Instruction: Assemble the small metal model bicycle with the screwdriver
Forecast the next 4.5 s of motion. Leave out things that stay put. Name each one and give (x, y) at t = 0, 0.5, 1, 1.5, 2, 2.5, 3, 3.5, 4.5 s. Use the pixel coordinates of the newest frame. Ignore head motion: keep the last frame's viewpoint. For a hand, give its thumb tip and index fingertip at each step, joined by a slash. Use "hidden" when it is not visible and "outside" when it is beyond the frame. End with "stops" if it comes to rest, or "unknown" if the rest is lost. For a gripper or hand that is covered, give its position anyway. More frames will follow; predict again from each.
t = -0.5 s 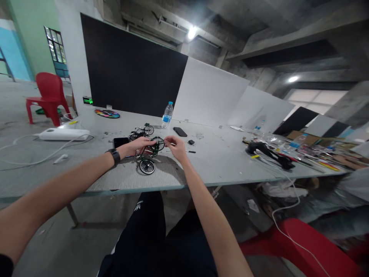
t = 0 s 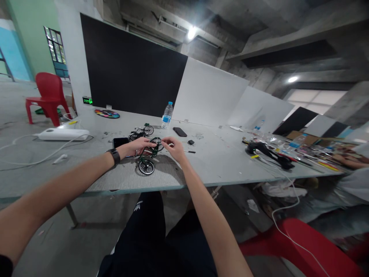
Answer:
left hand: (160, 146)/(152, 145) (160, 146)/(152, 146) (160, 146)/(153, 146) (161, 146)/(152, 147) (161, 146)/(152, 147) (156, 140)/(155, 141) (157, 149)/(156, 146) (151, 150)/(156, 147) (156, 154)/(160, 141)
right hand: (161, 141)/(161, 142) (161, 140)/(160, 141) (162, 141)/(161, 142) (162, 141)/(161, 142) (161, 142)/(161, 143) (160, 143)/(162, 143) (161, 145)/(161, 144) (164, 146)/(161, 143) (165, 148)/(162, 142)

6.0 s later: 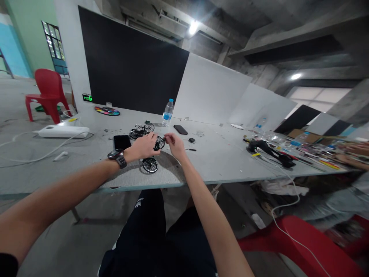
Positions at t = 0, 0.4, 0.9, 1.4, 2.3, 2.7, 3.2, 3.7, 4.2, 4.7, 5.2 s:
small dark screwdriver: (167, 139) hidden hidden hidden (186, 154) stops
right hand: (167, 136)/(164, 137) (175, 144)/(173, 145) (177, 144)/(175, 145) (186, 150)/(181, 147) (184, 153)/(178, 152) stops

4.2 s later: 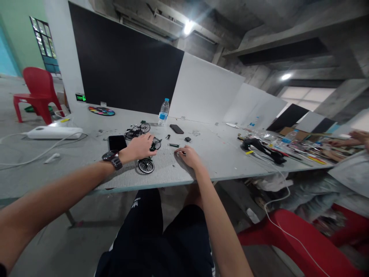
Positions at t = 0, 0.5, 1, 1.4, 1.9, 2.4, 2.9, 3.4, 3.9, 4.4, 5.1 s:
small dark screwdriver: (183, 152) (183, 152) (183, 152) (183, 152) (183, 153) (184, 153) (184, 153) (184, 153) (184, 152) (164, 140) (159, 139)
right hand: (180, 152)/(175, 152) (180, 152)/(176, 153) (181, 151)/(176, 152) (181, 152)/(177, 152) (181, 152)/(176, 152) (180, 152)/(175, 152) (181, 152)/(175, 152) (181, 152)/(175, 152) (181, 151)/(177, 152) (167, 138)/(162, 140) (161, 139)/(158, 143)

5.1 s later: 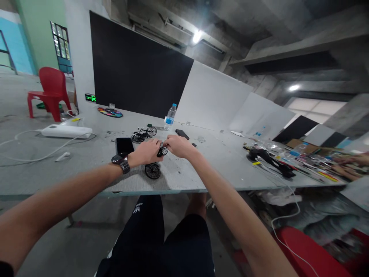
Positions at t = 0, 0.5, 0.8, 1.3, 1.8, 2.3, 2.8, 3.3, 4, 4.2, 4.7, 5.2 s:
green metal model bicycle: (156, 160) (156, 160) (156, 161) (155, 161) (154, 159) (153, 155) stops
small dark screwdriver: (165, 144) (164, 144) (162, 144) (161, 142) (168, 146) (172, 149) (177, 148) (178, 152) (180, 150) stops
left hand: (161, 156)/(160, 146) (162, 156)/(161, 147) (161, 157)/(160, 149) (162, 157)/(160, 148) (162, 159)/(159, 153) (163, 159)/(165, 152) (161, 159)/(161, 148) (152, 152)/(156, 148) (151, 154)/(153, 149) (152, 155)/(153, 149) (154, 154)/(156, 149) (154, 154)/(157, 148)
right hand: (168, 145)/(164, 148) (168, 145)/(164, 148) (168, 144)/(164, 148) (164, 145)/(159, 143) (165, 148)/(163, 150) (168, 149)/(165, 152) (177, 146)/(174, 145) (175, 153)/(172, 151) (181, 149)/(178, 148) (183, 149)/(180, 148) (182, 148)/(179, 148) (180, 149)/(178, 151)

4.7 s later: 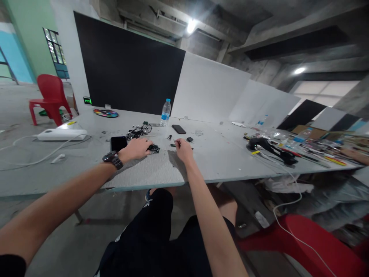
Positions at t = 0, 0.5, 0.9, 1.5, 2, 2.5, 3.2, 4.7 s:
right hand: (177, 142)/(174, 143) (175, 143)/(173, 145) (174, 148)/(176, 151) (169, 147)/(169, 148) (173, 147)/(169, 147) (173, 148)/(169, 148) (175, 147)/(170, 147) (169, 145)/(167, 146)

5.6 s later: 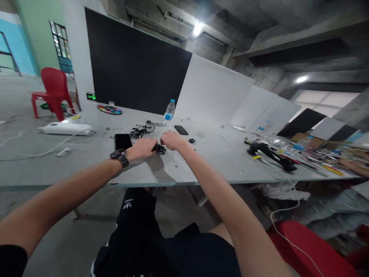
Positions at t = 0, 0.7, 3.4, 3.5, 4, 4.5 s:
small dark screwdriver: (161, 142) (160, 142) (180, 154) (179, 153) (180, 154) hidden
right hand: (166, 142)/(163, 145) (164, 143)/(163, 144) (176, 152)/(173, 153) stops

